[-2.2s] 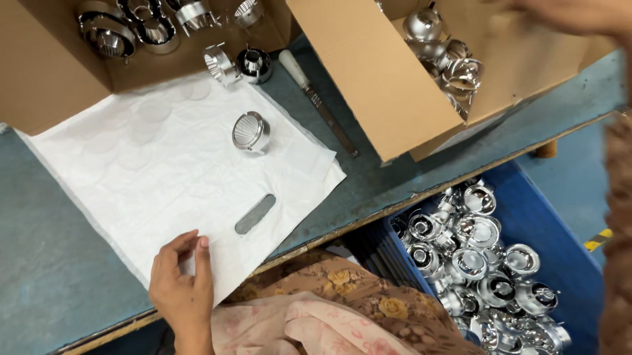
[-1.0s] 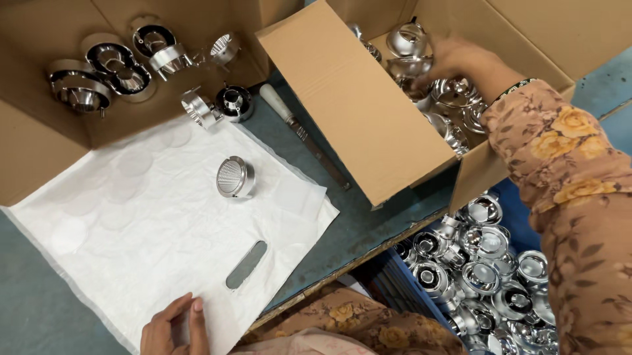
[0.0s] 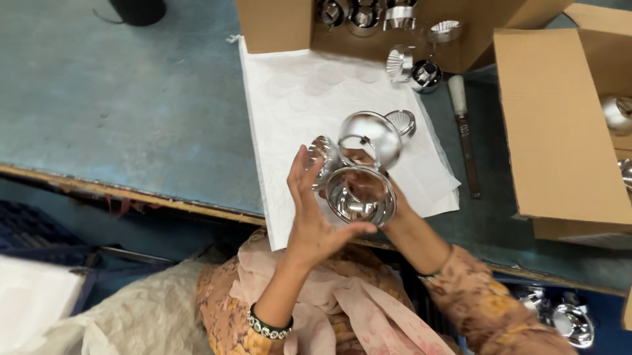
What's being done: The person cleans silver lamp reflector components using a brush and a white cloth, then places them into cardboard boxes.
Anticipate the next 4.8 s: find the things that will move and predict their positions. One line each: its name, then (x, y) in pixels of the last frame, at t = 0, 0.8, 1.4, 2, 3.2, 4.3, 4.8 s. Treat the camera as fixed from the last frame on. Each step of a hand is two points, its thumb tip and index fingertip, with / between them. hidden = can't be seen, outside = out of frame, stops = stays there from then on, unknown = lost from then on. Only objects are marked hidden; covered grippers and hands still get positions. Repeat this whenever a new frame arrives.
silver bowl reflector: (321, 163) (296, 153) (287, 157) (274, 154) stops
silver bowl reflector: (370, 140) (349, 126) (346, 116) stops
silver bowl reflector: (360, 196) (365, 178) (381, 151) (347, 187) (336, 188) (324, 140) (324, 140)
left hand: (372, 231)/(315, 156) (279, 160)/(287, 153) (331, 193)/(319, 162) (326, 185)/(313, 157) (339, 215)/(331, 179) (320, 193)/(319, 179) (315, 192)/(309, 176)
right hand: (352, 175)/(342, 152) (364, 162)/(357, 143) (368, 159)/(358, 159) (477, 180)/(475, 145) (541, 158)/(540, 120) unknown

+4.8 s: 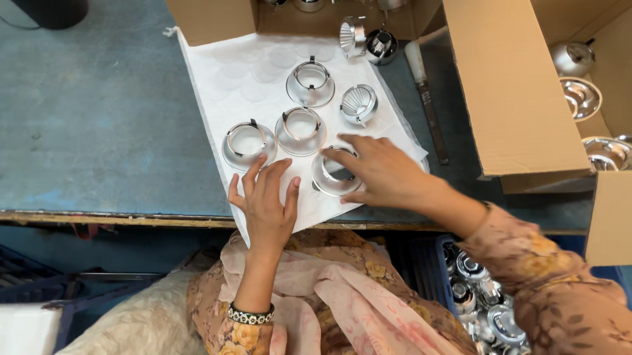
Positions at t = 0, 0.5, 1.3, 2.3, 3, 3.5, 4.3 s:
silver bowl reflector: (337, 171) (345, 127) stops
silver bowl reflector: hidden hidden hidden (304, 164) (263, 149) (261, 148) hidden
silver bowl reflector: hidden hidden hidden (296, 180) (312, 172) stops
silver bowl reflector: hidden hidden hidden hidden (577, 54) (577, 54) outside
silver bowl reflector: hidden hidden hidden hidden (579, 94) (579, 94) (613, 51)
left hand: (297, 178)/(289, 162) (295, 183)/(288, 171) (314, 194)/(308, 181) (318, 208)/(268, 159) (273, 174)/(258, 146) (280, 177)/(261, 152) unknown
right hand: (347, 201)/(325, 147) (624, 100)/outside unknown

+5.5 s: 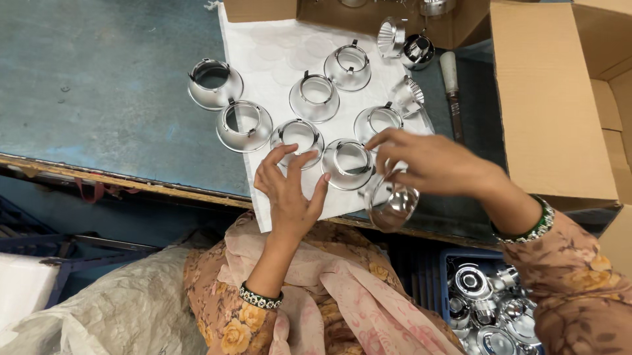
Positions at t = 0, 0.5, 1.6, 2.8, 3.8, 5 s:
silver bowl reflector: (348, 164) (342, 188) (318, 195) (322, 172) stops
silver bowl reflector: (392, 202) (366, 187) (363, 174) (371, 150) stops
left hand: (327, 176)/(313, 153) (334, 214)/(321, 169) (314, 219)/(314, 177) (323, 191)/(309, 165) (353, 205)/(322, 161) (199, 107)/(119, 76)
right hand: (389, 180)/(380, 165) (365, 199)/(369, 166) (358, 184)/(365, 153) (554, 171)/(547, 163) (586, 118)/(573, 111) (421, 179)/(402, 190)

